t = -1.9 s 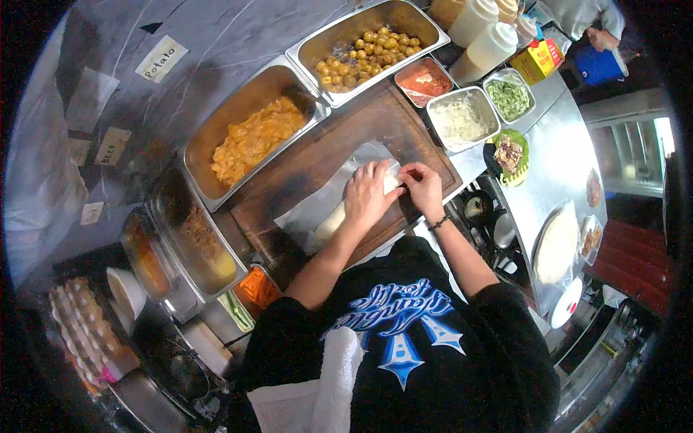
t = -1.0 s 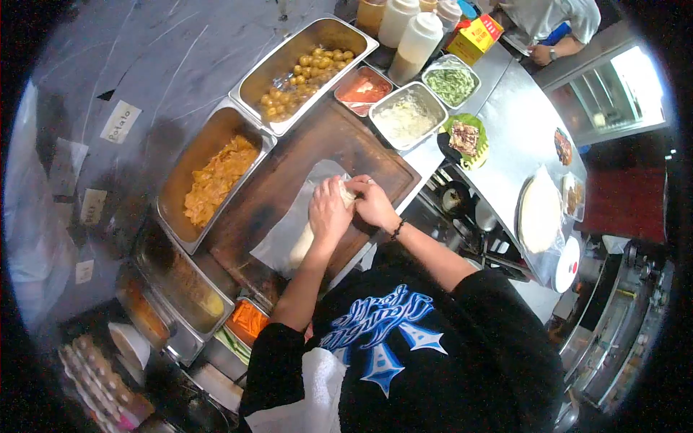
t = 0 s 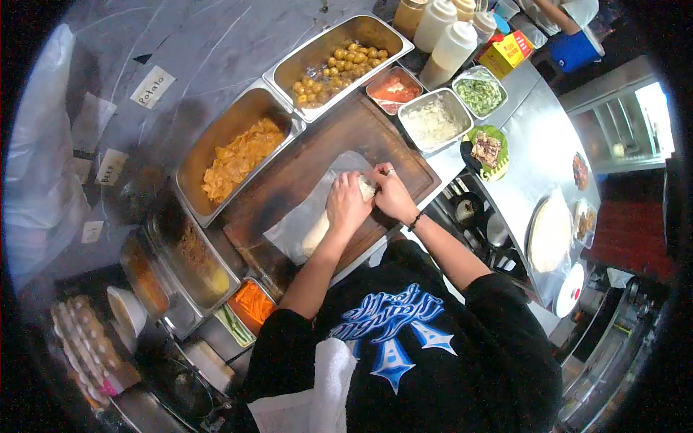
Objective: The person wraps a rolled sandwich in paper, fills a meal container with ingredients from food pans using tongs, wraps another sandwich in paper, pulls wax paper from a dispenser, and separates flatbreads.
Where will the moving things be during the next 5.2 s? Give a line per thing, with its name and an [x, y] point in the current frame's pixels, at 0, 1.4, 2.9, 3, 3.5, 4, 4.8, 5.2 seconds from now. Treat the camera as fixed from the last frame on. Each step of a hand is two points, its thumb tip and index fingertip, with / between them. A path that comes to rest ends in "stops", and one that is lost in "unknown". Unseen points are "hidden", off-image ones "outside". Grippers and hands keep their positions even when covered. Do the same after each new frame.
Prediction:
rolled flatbread sandwich: [338, 214] [336, 217] [330, 219] [331, 218] [332, 220] stops
left hand: [372, 195]/[357, 174] [373, 199]/[357, 181] [368, 200]/[342, 182] [369, 202]/[343, 180] [371, 202]/[346, 179] [371, 206]/[349, 182] [307, 260]/[300, 258] [307, 255]/[299, 250]
right hand: [375, 191]/[367, 174] [384, 202]/[372, 187] [361, 166]/[361, 165] [358, 165]/[358, 164] [346, 170]/[340, 167] [344, 165]/[337, 159] [318, 265]/[297, 249] [316, 261]/[295, 245]

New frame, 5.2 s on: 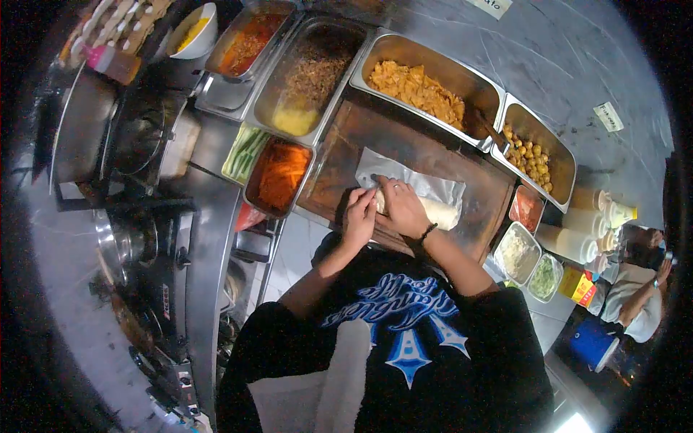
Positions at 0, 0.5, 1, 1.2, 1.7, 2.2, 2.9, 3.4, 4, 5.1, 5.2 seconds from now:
left hand: [375, 200]/[373, 190] [368, 200]/[371, 191] [403, 228]/[409, 191] [407, 227]/[414, 191] [402, 218]/[409, 193] [398, 216]/[409, 186] [364, 202]/[347, 181] [371, 183]/[364, 180] [363, 172]/[359, 170] [406, 229]/[402, 198] [404, 226]/[400, 199]
right hand: [376, 212]/[381, 185] [377, 210]/[383, 186] [420, 226]/[440, 194] [420, 226]/[435, 195] [420, 225]/[429, 199] [419, 225]/[433, 194] [413, 229]/[432, 199] [415, 231]/[429, 206] [414, 228]/[429, 200] [421, 229]/[436, 209] [422, 228]/[438, 208]

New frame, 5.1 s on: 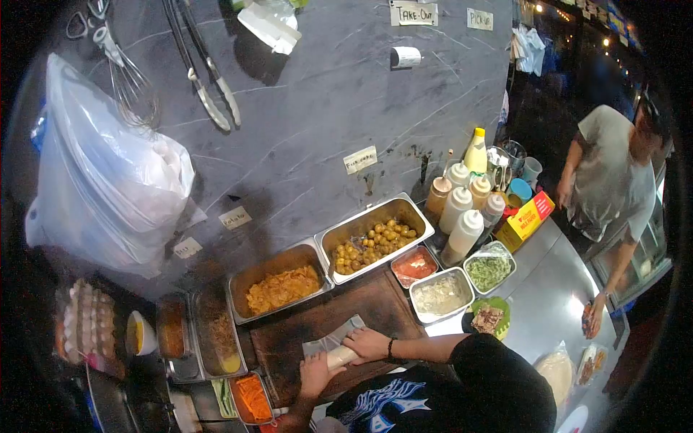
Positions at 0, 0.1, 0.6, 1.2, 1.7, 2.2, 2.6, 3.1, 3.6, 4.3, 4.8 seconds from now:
left hand: [346, 370]/[324, 357] [343, 369]/[324, 358] [337, 369]/[325, 349] [375, 352]/[358, 333] [375, 353]/[358, 332] [372, 353]/[358, 337] [374, 353]/[361, 335] [374, 352]/[365, 332] [374, 355]/[372, 335] [372, 357]/[373, 343] [372, 356]/[373, 342]
right hand: [352, 362]/[348, 343] [353, 360]/[349, 341] [354, 359]/[346, 341] [366, 322]/[369, 316] [367, 322]/[360, 320] [380, 319]/[374, 316] [380, 340]/[380, 337] [377, 342]/[375, 337] [369, 322]/[371, 323] [368, 332]/[365, 333] [368, 333]/[367, 330]

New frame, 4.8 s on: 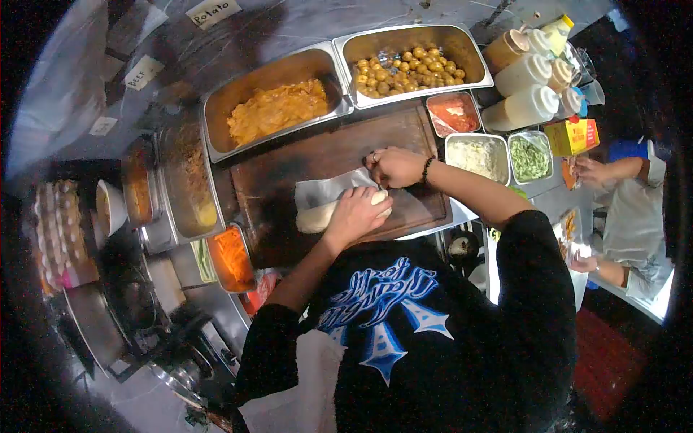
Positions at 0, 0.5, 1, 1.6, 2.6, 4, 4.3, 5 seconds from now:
translucent wrapping paper sheet: [334, 192] [332, 191] [349, 186] [340, 187] [336, 188] [339, 189] [338, 189] [333, 189]
left hand: [383, 217]/[389, 200] [387, 220]/[386, 188] [358, 213]/[352, 179] [303, 194]/[297, 191] [334, 232]/[323, 204] [304, 189]/[299, 188] [303, 191]/[300, 181] [340, 230]/[323, 201]
right hand: [383, 184]/[382, 179] [372, 177]/[363, 168] [375, 217]/[378, 188] [322, 234]/[311, 207] [355, 224]/[356, 194] [305, 234]/[306, 212] [303, 234]/[302, 210] [353, 222]/[349, 193]

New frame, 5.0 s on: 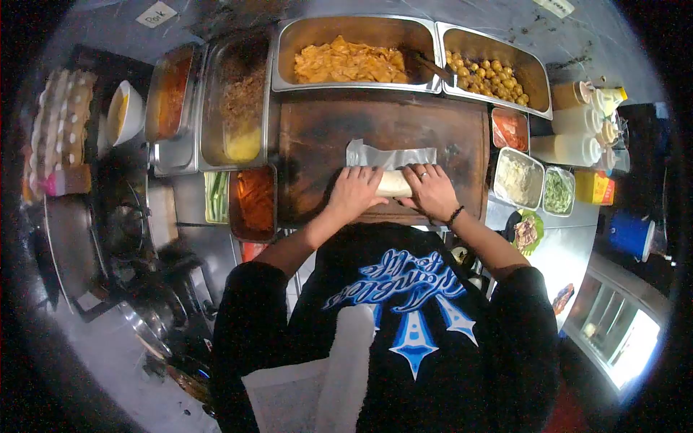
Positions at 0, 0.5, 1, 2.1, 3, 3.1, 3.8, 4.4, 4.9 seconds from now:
left hand: [384, 202]/[378, 168] [378, 181]/[367, 156] [353, 154]/[347, 150] [365, 174]/[357, 154] [378, 192]/[377, 165] [374, 190]/[375, 167] [388, 195]/[377, 169] [388, 189]/[383, 159] [382, 187]/[380, 160]
right hand: [402, 197]/[407, 168] [401, 196]/[408, 168] [402, 196]/[406, 167] [402, 194]/[411, 169] [409, 194]/[419, 166] [410, 194]/[420, 167] [407, 192]/[423, 168] [407, 182]/[419, 159] [416, 184]/[422, 162]

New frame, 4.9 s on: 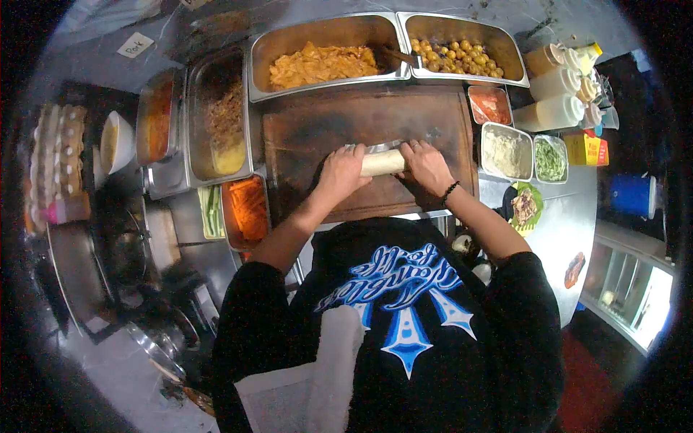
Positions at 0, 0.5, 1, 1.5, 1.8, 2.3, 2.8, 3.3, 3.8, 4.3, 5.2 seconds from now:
rolled flatbread sandwich: [382, 162] [380, 162] [379, 166] [382, 164] [379, 159] [374, 176] [389, 169] [375, 173] stops
translucent wrapping paper sheet: [381, 148] [379, 149] [377, 152] [380, 159] [379, 157] [374, 174] [392, 167] [373, 172] stops
left hand: [369, 180]/[362, 153] [359, 181]/[361, 157] [367, 185]/[360, 153] [376, 180]/[360, 158] [377, 178]/[364, 145] [369, 192]/[363, 161] [386, 188]/[382, 155] [412, 178]/[413, 153] [414, 173]/[413, 155] stops
right hand: [402, 172]/[404, 149] [402, 174]/[397, 143] [391, 179]/[402, 149] [390, 164]/[396, 146] [384, 168]/[391, 145] [388, 188]/[387, 159] [443, 166]/[442, 159] [420, 165]/[418, 166] [426, 166]/[425, 163] [426, 164]/[423, 156] [427, 171]/[426, 160]

